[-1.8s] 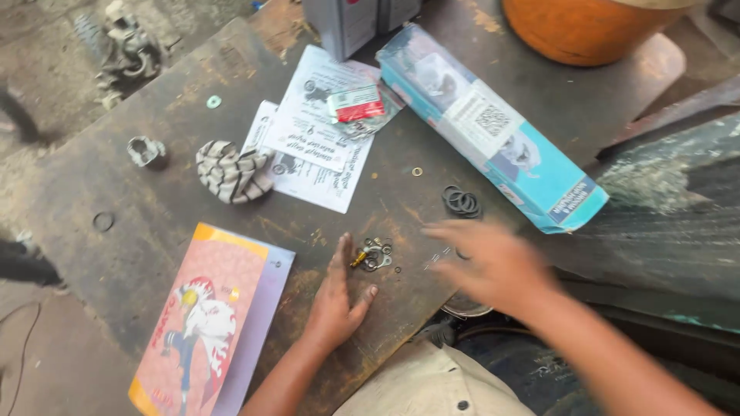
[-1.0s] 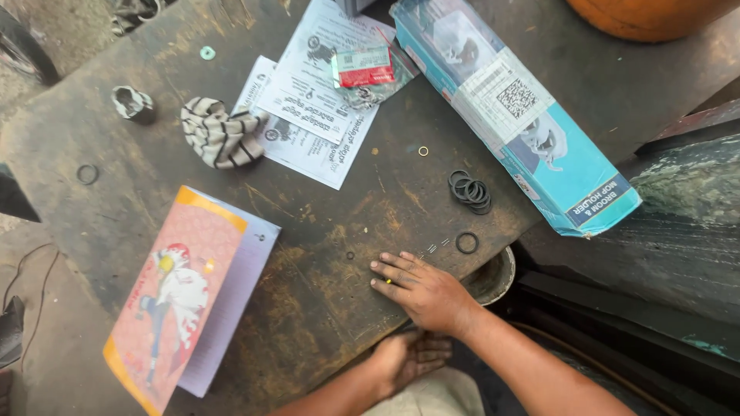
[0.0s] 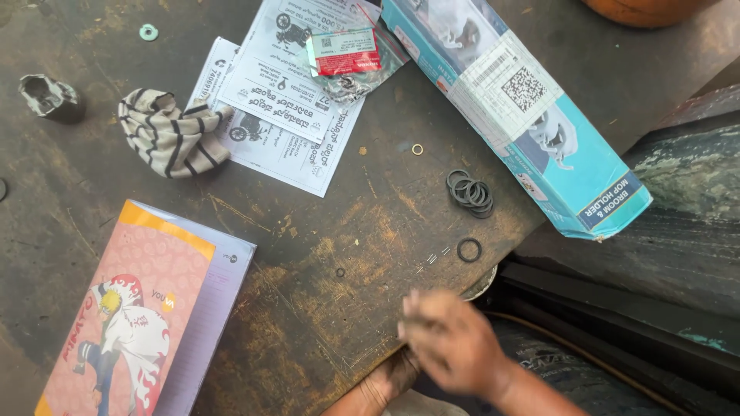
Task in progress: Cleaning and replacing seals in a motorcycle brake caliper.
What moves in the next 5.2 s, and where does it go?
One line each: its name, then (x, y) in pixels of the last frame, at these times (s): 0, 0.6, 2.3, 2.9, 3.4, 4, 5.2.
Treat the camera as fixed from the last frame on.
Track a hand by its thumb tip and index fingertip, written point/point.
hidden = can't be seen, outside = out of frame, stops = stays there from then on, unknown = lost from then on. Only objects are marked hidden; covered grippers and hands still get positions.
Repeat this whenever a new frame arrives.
black rubber seal ring: (468, 250) (468, 250) (468, 250) (468, 250) (489, 217) (482, 212) (588, 226)
pile of black rubber seal rings: (469, 193) (469, 193) (469, 193) (469, 193) (544, 169) (512, 181) (512, 181)
left hand: (403, 313)/(423, 309) (394, 306)/(415, 302) outside (460, 191)/(456, 174) (489, 156)/(488, 142) (419, 191)/(413, 182) (560, 237)/(558, 226)
right hand: (413, 334)/(403, 318) (348, 332)/(339, 274) outside (530, 227)/(535, 217) (493, 212)/(501, 203) (489, 210)/(489, 203) (599, 217)/(589, 193)

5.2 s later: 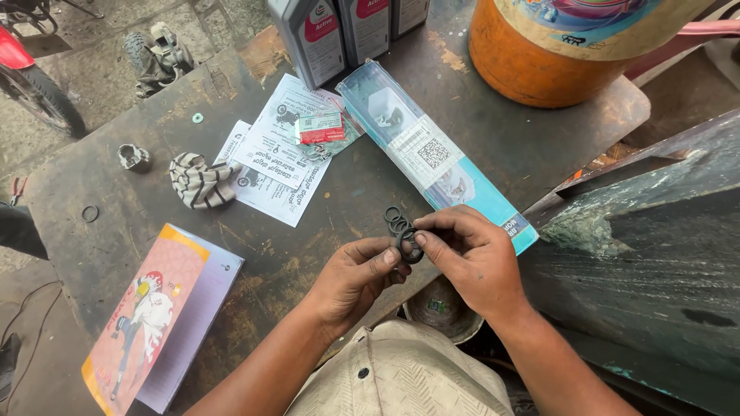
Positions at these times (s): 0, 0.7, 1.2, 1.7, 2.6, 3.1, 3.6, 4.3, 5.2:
black rubber seal ring: (410, 245) (414, 253) (410, 246) (402, 284) (421, 242) (442, 255) (460, 266) (469, 260) (466, 267)
black rubber seal ring: (406, 248) (410, 257) (386, 267) (370, 262) (343, 254) (343, 254) (343, 254) hidden hidden
black rubber seal ring: hidden hidden hidden hidden (418, 242) (439, 256) (457, 266) (470, 259) (466, 267)
left hand: (394, 253)/(407, 250) (384, 252)/(408, 260) (368, 270)/(380, 268) (366, 268)/(360, 259) (397, 247)/(418, 247) (425, 271)/(436, 263) (452, 301)/(453, 275) (432, 296)/(447, 217) (452, 304)/(460, 242)
right hand: (421, 240)/(419, 225) (426, 292)/(416, 228) (419, 265)/(412, 234) (402, 299)/(404, 272) (422, 264)/(427, 225) (443, 287)/(452, 236) (456, 292)/(468, 243) (501, 272)/(459, 251) (498, 275)/(463, 261)

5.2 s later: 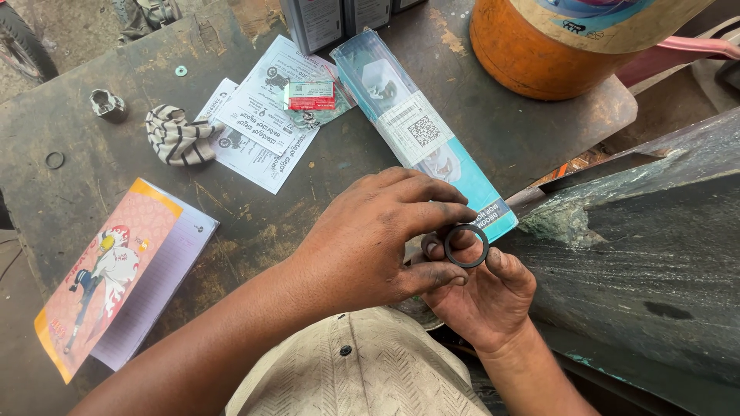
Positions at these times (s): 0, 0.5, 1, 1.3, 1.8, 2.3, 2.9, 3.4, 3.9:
black rubber seal ring: (466, 245) (446, 249) (447, 252) (466, 252) (469, 250) (400, 229) (411, 234) (466, 237) (485, 247)
black rubber seal ring: (466, 245) (444, 249) (337, 224) hidden hidden hidden hidden hidden hidden
black rubber seal ring: hidden hidden hidden hidden (389, 210) (392, 226) (387, 232) hidden hidden
left hand: (452, 279)/(467, 218) (434, 278)/(445, 221) (356, 253)/(350, 223) (363, 252)/(361, 222) (385, 220)/(396, 200) (372, 227)/(402, 221) (369, 232)/(400, 227) (377, 239)/(375, 212) (373, 222)/(371, 210)
right hand: (497, 256)/(464, 238) (479, 262)/(448, 246) (466, 256)/(438, 241) (485, 256)/(457, 244) (480, 258)/(462, 244) (400, 252)/(405, 210) (406, 260)/(413, 217) (460, 258)/(472, 222) (478, 268)/(490, 234)

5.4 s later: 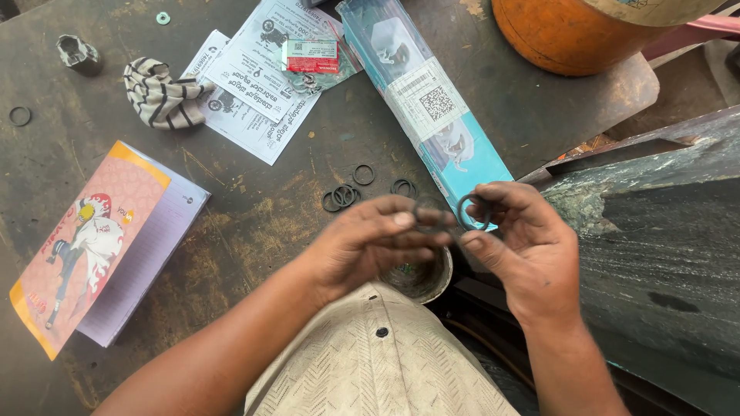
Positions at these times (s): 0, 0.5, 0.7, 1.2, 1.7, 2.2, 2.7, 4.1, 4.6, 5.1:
black rubber seal ring: (474, 213) (512, 221) (519, 227) (456, 215) (464, 225) (462, 223) (457, 251) (444, 256) (419, 248) (428, 242)
black rubber seal ring: hidden hidden hidden (443, 216) (463, 225) (462, 223) (453, 251) (441, 256) (417, 248) (428, 242)
left hand: (407, 217)/(420, 215) (378, 193)/(387, 183) (382, 189)/(388, 186) (417, 212)/(433, 213) (431, 224)/(453, 225) (431, 222)/(464, 227) (420, 247)/(452, 249) (417, 250)/(438, 258) (402, 252)/(416, 253) (338, 217)/(335, 211)
right hand: (466, 240)/(481, 193) (506, 246)/(520, 206) (513, 249)/(527, 211) (445, 246)/(467, 198) (461, 257)/(474, 205) (482, 263)/(488, 193) (480, 273)/(478, 210) (455, 245)/(450, 229) (431, 244)/(428, 230) (431, 237)/(431, 230)

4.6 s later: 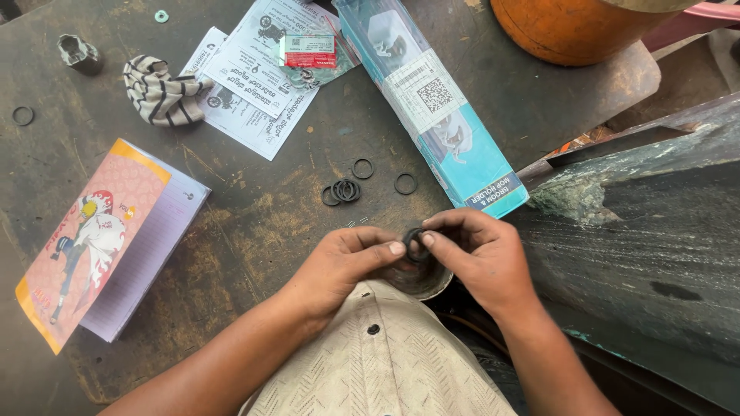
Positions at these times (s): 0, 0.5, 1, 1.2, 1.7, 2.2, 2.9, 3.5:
black rubber seal ring: (416, 244) (428, 237) (355, 250) (327, 254) (309, 260) (300, 259) (280, 264) (243, 269)
pile of black rubber seal rings: (341, 192) (341, 192) (341, 192) (341, 192) (341, 192) (347, 201) (339, 192) (301, 174)
black rubber seal ring: (406, 184) (406, 184) (406, 184) (406, 184) (388, 194) hidden hidden hidden
black rubber seal ring: (414, 244) (428, 237) (355, 250) (327, 254) (309, 260) (300, 259) (280, 264) (243, 269)
left hand: (399, 248)/(413, 249) (337, 212)/(334, 206) (357, 257)/(358, 259) (342, 265)/(338, 270) (323, 272)/(314, 275) (315, 272)/(311, 274) (295, 275)/(292, 275) (250, 287)/(252, 284)
right hand: (429, 239)/(426, 226) (431, 233)/(431, 226) (367, 251)/(365, 241) (401, 213)/(404, 200) (390, 186)/(392, 179) (378, 180)/(380, 173) (377, 191)/(384, 180) (391, 167)/(400, 152)

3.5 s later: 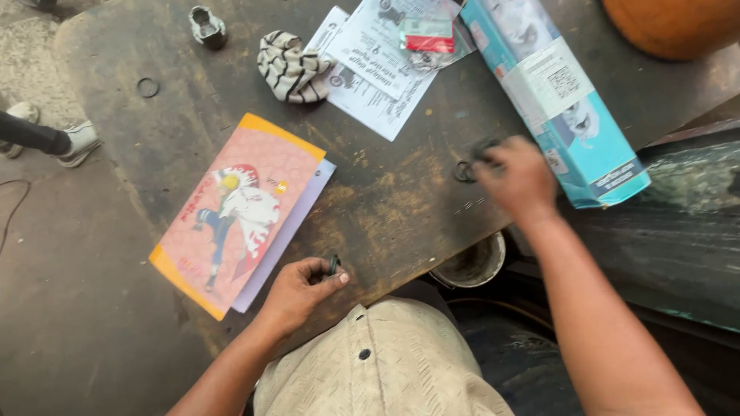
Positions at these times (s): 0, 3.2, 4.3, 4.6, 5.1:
black rubber seal ring: (334, 265) hidden (474, 173) (509, 193) (524, 198)
black rubber seal ring: (334, 265) hidden (474, 173) (509, 193) (524, 198)
bunch of thick dark rubber seals: hidden outside (591, 236) (586, 228) (579, 230)
left hand: (343, 282)/(341, 281) (435, 224)/(429, 223) (505, 204)/(504, 198) (525, 218)/(525, 220) (541, 228)/(557, 204)
right hand: (477, 168)/(486, 155) outside (627, 260)/(597, 259) (600, 251)/(587, 232) (574, 250)/(558, 233)

